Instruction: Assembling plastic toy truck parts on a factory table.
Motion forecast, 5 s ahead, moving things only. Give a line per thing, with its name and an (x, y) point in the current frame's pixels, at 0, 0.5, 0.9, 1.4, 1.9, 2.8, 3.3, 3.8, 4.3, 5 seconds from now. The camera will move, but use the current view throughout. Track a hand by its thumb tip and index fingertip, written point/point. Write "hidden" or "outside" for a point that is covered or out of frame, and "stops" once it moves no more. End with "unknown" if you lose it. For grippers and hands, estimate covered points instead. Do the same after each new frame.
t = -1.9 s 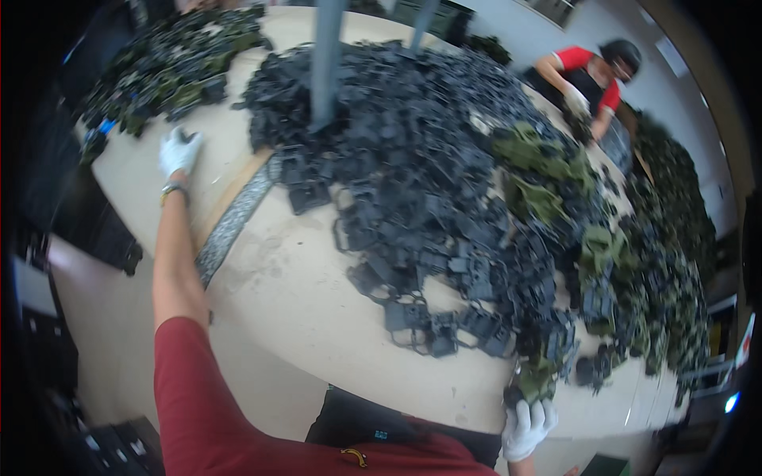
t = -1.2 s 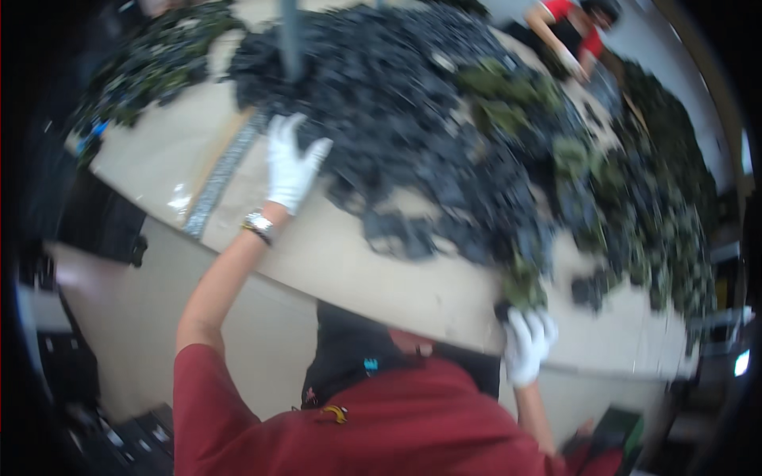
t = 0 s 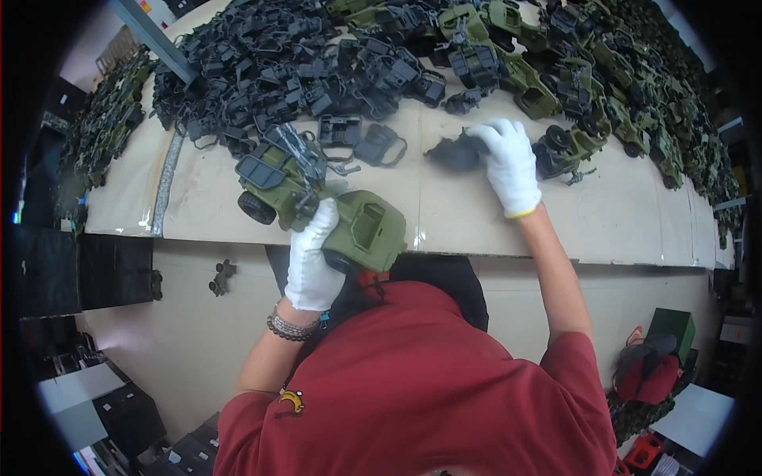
green toy truck: (321, 205) (338, 204) (326, 209) (330, 207) (320, 220) (334, 211) (312, 216) (125, 111) hidden hidden
green toy truck: (569, 150) (569, 150) (569, 150) (569, 150) (569, 150) (569, 150) (569, 150) (564, 153) (388, 195) (330, 203)
gray plastic toy seat frame: (469, 146) (481, 151) (513, 160) (502, 194) (412, 239) (370, 227) (326, 208) hidden hidden hidden
gray plastic toy seat frame: (445, 155) (452, 174) (446, 184) (446, 184) (446, 184) (446, 184) (446, 184) (446, 184) (446, 184) (469, 192)
left hand: (317, 201)/(341, 190) (332, 194)/(356, 184) (332, 205)/(345, 191) (341, 201)/(351, 187) (343, 217)/(351, 199) (284, 201)/(343, 178) (274, 214)/(284, 188) (177, 134)/(187, 124) (417, 251)/(411, 201) (340, 203)/(353, 189)
right hand: (495, 146)/(474, 128) (472, 157)/(490, 136) (520, 180)/(512, 153) (492, 210)/(501, 172) (398, 274)/(404, 210) (352, 311)/(354, 226) (428, 245)/(445, 165) (597, 155)/(600, 142) (467, 214)/(464, 187) (467, 215)/(459, 175)

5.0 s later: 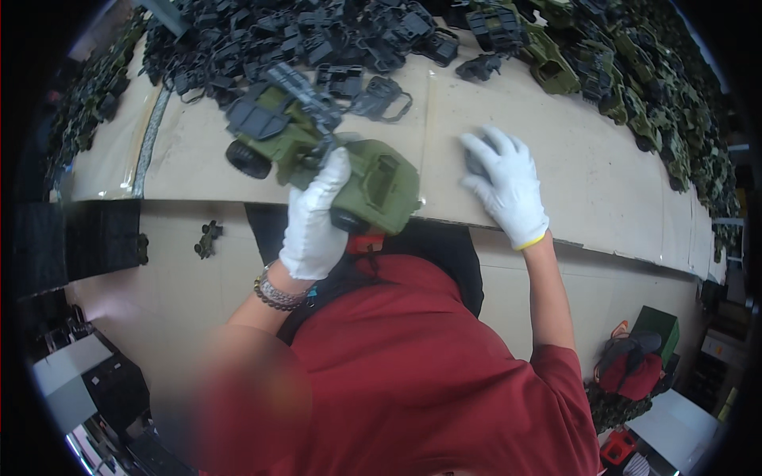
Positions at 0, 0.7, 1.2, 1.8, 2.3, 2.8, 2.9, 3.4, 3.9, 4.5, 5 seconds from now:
green toy truck: (324, 157) (320, 149) (289, 151) (304, 169) hidden hidden hidden hidden hidden hidden hidden
green toy truck: (494, 24) (494, 24) (494, 24) (494, 24) outside (497, 47) (473, 137) (367, 206) (356, 162) (326, 130) (324, 142)
gray plastic toy seat frame: (479, 158) (397, 179) (382, 177) (355, 154) hidden hidden hidden hidden hidden hidden hidden
gray plastic toy seat frame: (480, 68) (480, 68) (480, 68) (480, 68) (480, 68) (480, 74) (480, 75) (481, 80) (519, 129) (421, 179) (413, 193)
left hand: (336, 155)/(353, 142) (351, 162)/(359, 154) (301, 147)/(336, 132) (297, 149)/(315, 136) (140, 46)/(158, 46) (357, 86)/(433, 132) (373, 112)/(456, 159) (320, 198)/(425, 203) (354, 163)/(375, 133) (371, 164)/(369, 148) (354, 202)/(372, 162)
right hand: (474, 183)/(470, 139) (379, 220)/(396, 143) (361, 253)/(371, 131) (361, 218)/(394, 82) (480, 24)/(516, 6) (585, 67)/(617, 60) (600, 128)/(611, 87) (471, 95)/(483, 69) (509, 141)/(521, 100) (389, 229)/(411, 121) (382, 268)/(394, 133)

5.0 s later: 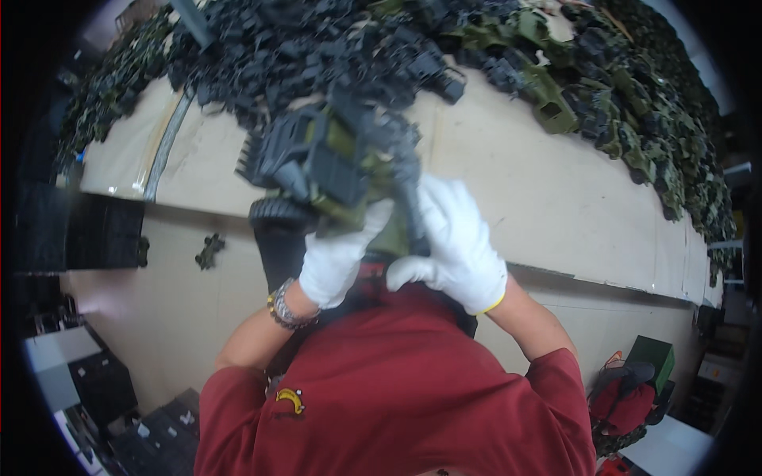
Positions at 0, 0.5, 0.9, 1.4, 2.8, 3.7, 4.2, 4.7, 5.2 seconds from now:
green toy truck: (339, 173) (323, 160) (300, 180) hidden hidden hidden hidden hidden hidden
green toy truck: (536, 90) (536, 90) (536, 90) (536, 90) (536, 90) (500, 99) (430, 125) (399, 131) (393, 131)
gray plastic toy seat frame: (448, 83) (448, 83) (448, 83) (448, 83) (584, 169) (529, 228) (545, 207) (526, 195) (476, 203)
left hand: (363, 230)/(382, 195) (327, 202)/(349, 165) (323, 198)/(321, 162) (95, 89)/(116, 75) (501, 198)/(494, 177) (510, 101)/(524, 127) (437, 126)/(452, 124) (414, 131)/(432, 129) (419, 152)/(428, 145)
right hand: (387, 291)/(405, 171) (331, 268)/(372, 183) (346, 286)/(360, 161) (447, 98)/(463, 65) (577, 166)/(584, 166) (516, 234)/(528, 210) (546, 221)/(547, 194) (490, 214)/(517, 163) (443, 231)/(473, 160)

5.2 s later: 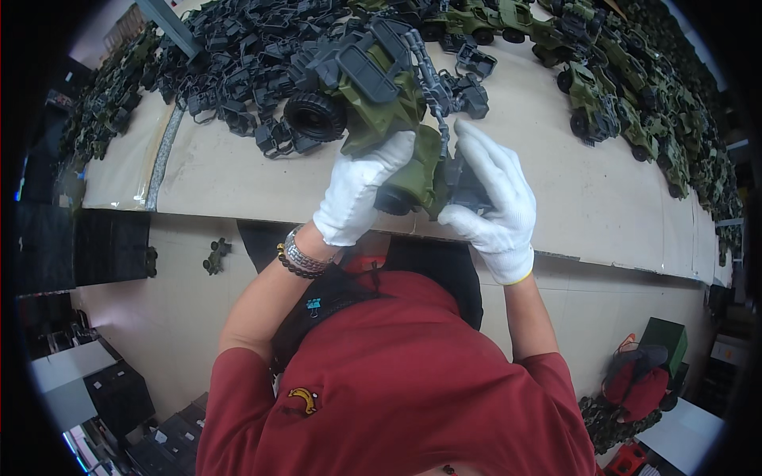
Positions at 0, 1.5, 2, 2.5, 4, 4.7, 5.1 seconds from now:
green toy truck: (375, 119) (122, 98) hidden hidden hidden hidden hidden
green toy truck: (592, 105) (592, 105) (608, 110) (392, 252) (370, 145) (371, 140) (365, 135)
gray plastic toy seat frame: (462, 184) (150, 77) hidden hidden hidden hidden hidden
gray plastic toy seat frame: hidden (451, 85) (451, 85) (451, 85) (501, 145) (462, 198) (444, 204)
left hand: (402, 137)/(413, 130) (97, 100)/(118, 92) (278, 94)/(295, 92) (364, 189)/(455, 249) (373, 146)/(391, 142) (398, 159)/(403, 145) (401, 171)/(398, 150)
right hand: (433, 217)/(458, 141) (570, 113)/(609, 96) (603, 128)/(622, 133) (506, 229)/(481, 116) (481, 164)/(500, 128) (436, 229)/(453, 154) (425, 233)/(434, 156)

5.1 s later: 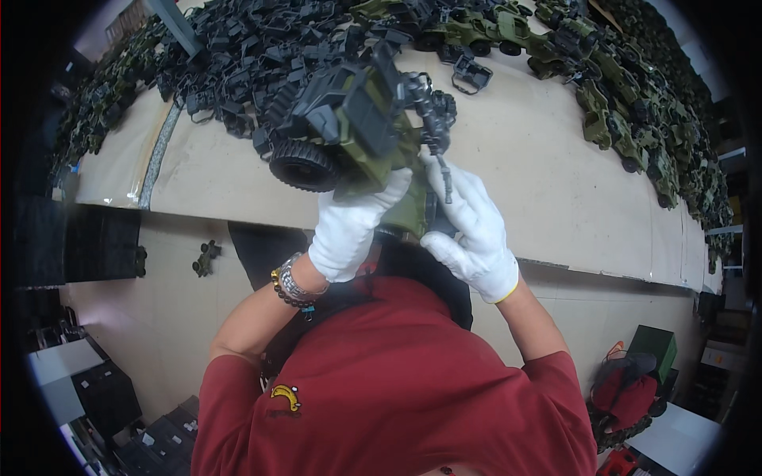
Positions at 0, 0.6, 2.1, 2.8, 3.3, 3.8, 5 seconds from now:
green toy truck: (363, 143) (342, 171) hidden hidden hidden hidden hidden
green toy truck: hidden (588, 39) (399, 274) (337, 175) (324, 163) (306, 155) (282, 140)
gray plastic toy seat frame: (438, 212) (390, 149) hidden hidden hidden hidden hidden
gray plastic toy seat frame: (441, 107) (441, 107) (441, 107) (445, 152) (449, 166) (400, 191) (334, 142)
left hand: (397, 179)/(394, 159) (375, 192)/(387, 152) (361, 293)/(400, 256) (314, 181)/(348, 155) (346, 163)/(354, 145) (348, 169)/(353, 151) (262, 149)/(285, 137)
right hand: (420, 240)/(430, 166) (361, 228)/(392, 150) (424, 214)/(387, 188) (452, 165)/(450, 117) (444, 184)/(447, 135) (381, 222)/(392, 152) (426, 155)/(460, 69)

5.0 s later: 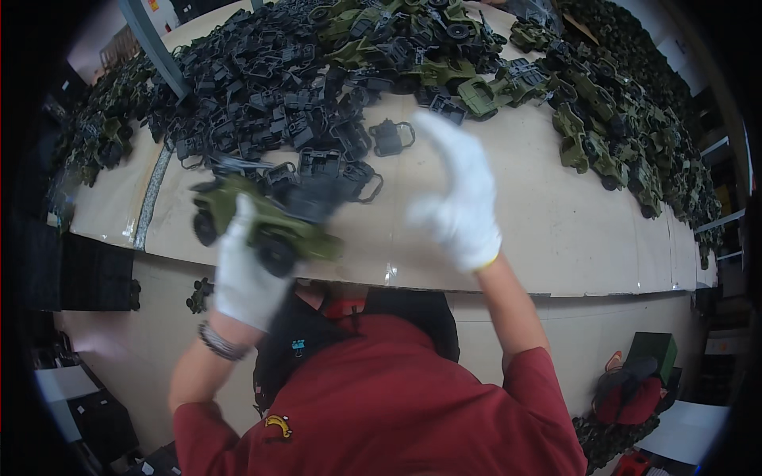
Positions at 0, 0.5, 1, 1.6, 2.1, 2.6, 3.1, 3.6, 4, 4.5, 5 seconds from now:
green toy truck: (500, 90) (513, 88) (410, 173) (333, 214) (342, 220) (326, 210) (317, 210) (311, 208) (310, 248) (178, 176) hidden
gray plastic toy seat frame: (446, 111) (446, 111) (446, 111) (463, 147) (485, 201) (455, 221) (397, 259) (385, 263) (347, 232) (217, 149) hidden
left hand: (249, 205)/(271, 190) (134, 113)/(144, 111) (367, 154)/(422, 171) (354, 228)/(353, 206) (358, 226)/(356, 208) (352, 215)/(352, 196) (354, 226)/(361, 213) (361, 236)/(358, 212) (300, 217)/(357, 210) (161, 150)/(187, 150) (180, 126)/(183, 121)
right hand: (401, 209)/(431, 120) (476, 113)/(497, 106) (441, 243)/(443, 205) (453, 158)/(456, 141) (488, 179)/(499, 174) (436, 245)/(450, 184) (381, 290)/(390, 216) (376, 303)/(379, 220) (335, 316)/(350, 231) (409, 123)/(431, 96) (429, 99)/(448, 73)

